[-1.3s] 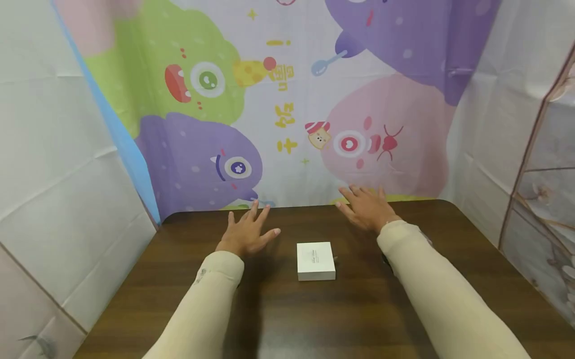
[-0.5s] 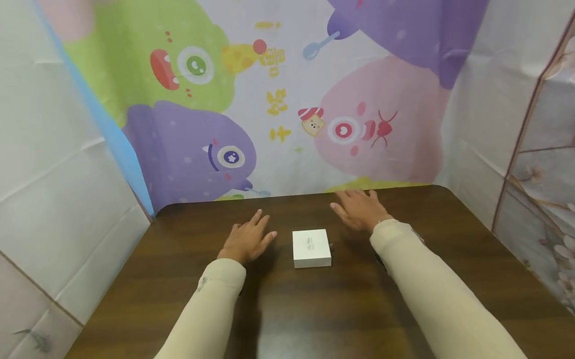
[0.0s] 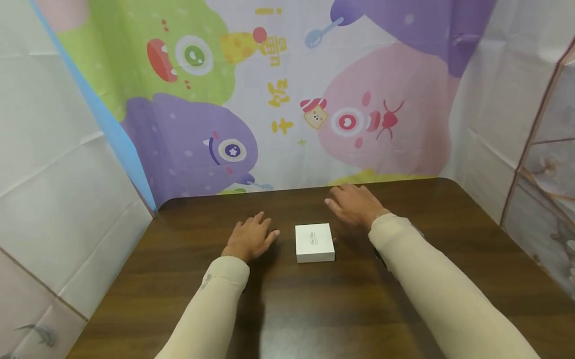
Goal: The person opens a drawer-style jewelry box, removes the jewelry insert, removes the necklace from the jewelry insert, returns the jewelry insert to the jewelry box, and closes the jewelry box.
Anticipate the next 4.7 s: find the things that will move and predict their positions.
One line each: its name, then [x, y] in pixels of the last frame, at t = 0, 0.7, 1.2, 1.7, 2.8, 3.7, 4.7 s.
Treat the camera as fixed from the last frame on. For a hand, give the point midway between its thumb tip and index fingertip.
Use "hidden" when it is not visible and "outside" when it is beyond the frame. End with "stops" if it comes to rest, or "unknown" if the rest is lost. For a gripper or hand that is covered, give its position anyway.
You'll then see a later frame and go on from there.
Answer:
left hand: [273, 223] [274, 228] [278, 230] [283, 234] [285, 236] [294, 238] [296, 230]
right hand: [324, 197] [326, 208] [327, 217] [328, 225] [332, 229] [333, 233] [332, 235]

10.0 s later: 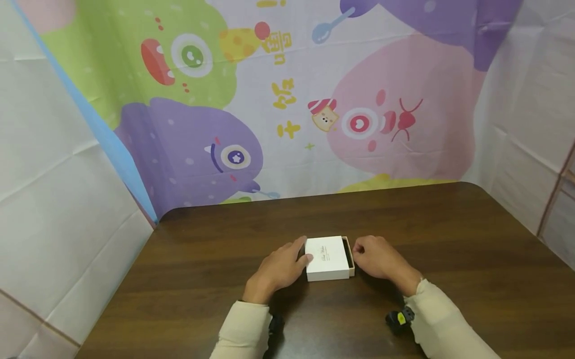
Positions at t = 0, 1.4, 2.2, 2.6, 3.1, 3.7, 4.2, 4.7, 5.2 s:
right hand: [348, 251] [354, 251] [355, 251] [355, 251] [358, 249] [359, 249] [360, 249] stops

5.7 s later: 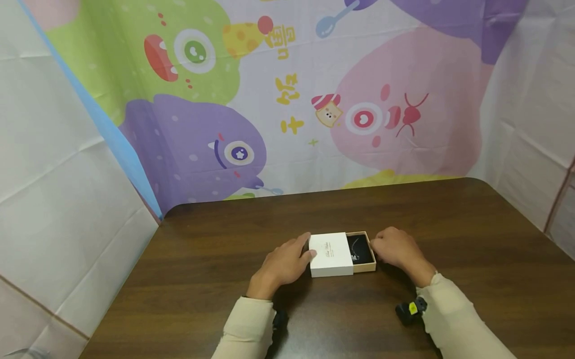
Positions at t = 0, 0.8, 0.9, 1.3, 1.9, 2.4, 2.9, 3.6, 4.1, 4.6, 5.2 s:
tan cardboard jewelry box drawer: [361, 252] [362, 252] [362, 253] [363, 253] [365, 252] [367, 251] [369, 251] [370, 251] stops
right hand: [369, 245] [372, 245] [373, 245] [373, 244] [375, 242] [379, 242] [380, 239] [379, 235] [382, 236] [385, 237] [388, 235]

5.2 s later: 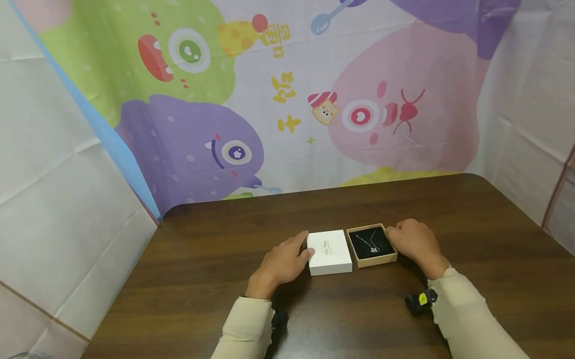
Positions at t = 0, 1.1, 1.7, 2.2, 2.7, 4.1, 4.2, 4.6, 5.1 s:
right hand: [387, 233] [382, 226] [376, 226] [374, 231] [372, 237] [374, 244] [374, 243] [375, 242] [376, 238]

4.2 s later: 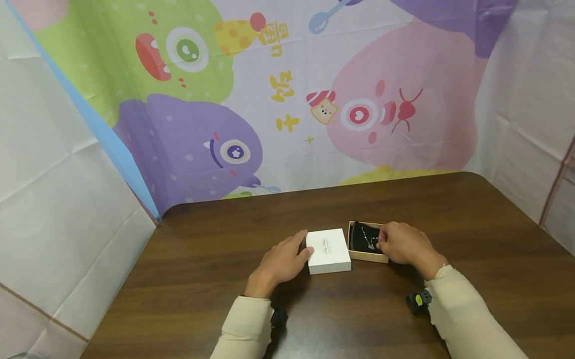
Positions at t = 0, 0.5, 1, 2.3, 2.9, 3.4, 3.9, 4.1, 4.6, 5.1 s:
black jewelry insert with silver necklace: [369, 237] [370, 237] [369, 235] [370, 222] [371, 217] [368, 215] [367, 212] [367, 210] [366, 207] [365, 204]
right hand: [373, 242] [374, 241] [374, 237] [376, 219] [377, 218] [374, 216] [373, 216] [374, 215] [374, 211] [374, 204]

